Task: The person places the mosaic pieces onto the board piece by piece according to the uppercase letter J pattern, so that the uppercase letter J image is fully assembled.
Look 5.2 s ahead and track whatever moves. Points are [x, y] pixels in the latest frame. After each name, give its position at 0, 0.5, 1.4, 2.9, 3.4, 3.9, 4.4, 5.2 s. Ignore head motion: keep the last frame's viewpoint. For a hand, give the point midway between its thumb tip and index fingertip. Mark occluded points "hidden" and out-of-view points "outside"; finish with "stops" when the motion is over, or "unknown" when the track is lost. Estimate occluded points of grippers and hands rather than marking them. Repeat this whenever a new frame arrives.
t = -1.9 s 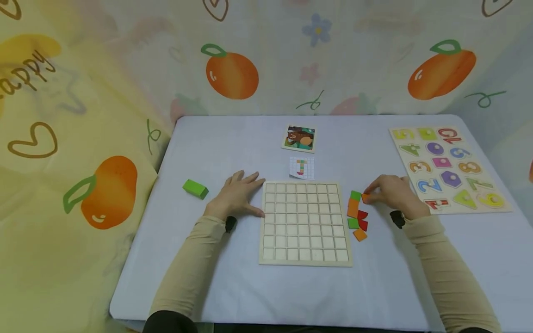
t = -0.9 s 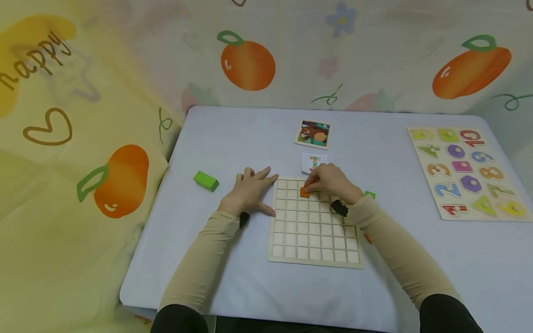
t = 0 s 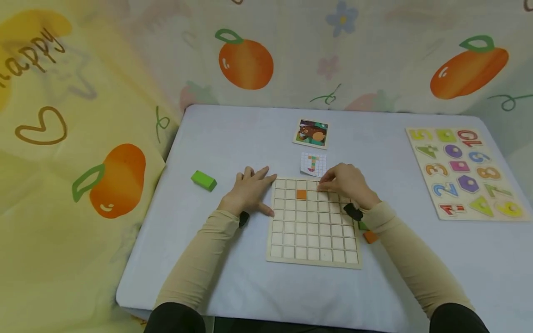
green square tile: [368, 196] [367, 195] [320, 195] [312, 195] stops
orange square tile: [365, 205] [365, 205] [365, 205] [365, 205] [365, 206] [364, 205] [362, 203] [323, 196]
right hand: [315, 186] [362, 194] [315, 192] [354, 194] [361, 205] [360, 203] [357, 203] [318, 194]

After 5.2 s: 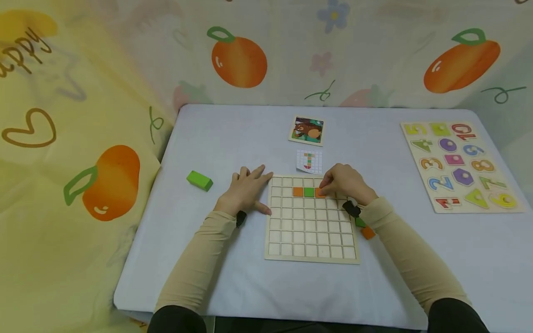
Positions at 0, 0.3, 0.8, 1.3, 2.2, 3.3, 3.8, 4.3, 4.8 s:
orange square tile: [360, 211] [360, 211] [360, 211] [359, 211] [360, 200] [309, 203] stops
right hand: [314, 191] [314, 192] [337, 194] [355, 213] [355, 201] [303, 202] [310, 198] [348, 209] [356, 214]

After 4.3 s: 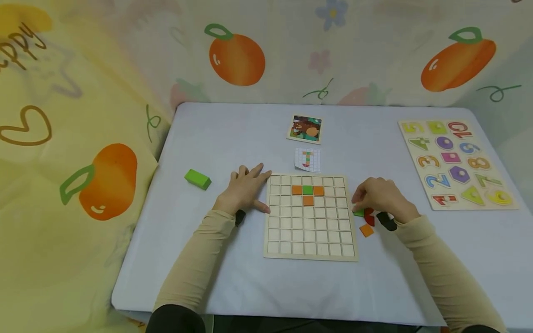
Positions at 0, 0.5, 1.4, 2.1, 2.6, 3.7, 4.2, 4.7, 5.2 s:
green square tile: [359, 213] [358, 212] [320, 207] [308, 212] stops
orange square tile: [366, 230] [366, 230] [366, 230] [366, 230] [366, 230] [366, 230] [366, 230] [342, 214] [309, 223]
right hand: [347, 207] [355, 212] [317, 205] [305, 211] [307, 209] [363, 211] [359, 231] [339, 215] [305, 223]

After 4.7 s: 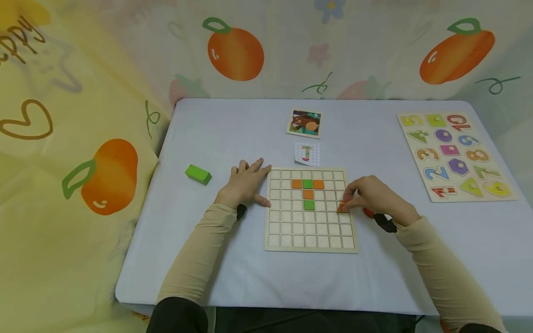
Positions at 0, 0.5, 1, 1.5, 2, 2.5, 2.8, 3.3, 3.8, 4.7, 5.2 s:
orange square tile: [342, 207] [310, 217] stops
red quarter-circle tile: [368, 202] [368, 202] [368, 202] [368, 202] [368, 202] [365, 201] [354, 198] [315, 222] [309, 228] stops
right hand: [339, 208] [305, 216] [303, 217] [341, 193] [362, 201] [359, 203] [349, 198] [312, 222] [304, 228] [351, 206] [364, 214]

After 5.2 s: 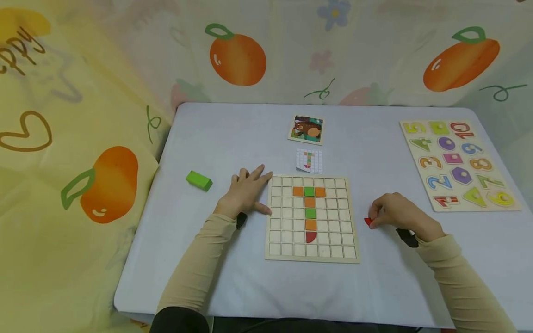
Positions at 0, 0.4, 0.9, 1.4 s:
red quarter-circle tile: [369, 221] [359, 216] [302, 232] [299, 237]
right hand: [365, 223] [350, 218] [296, 230] [294, 235]

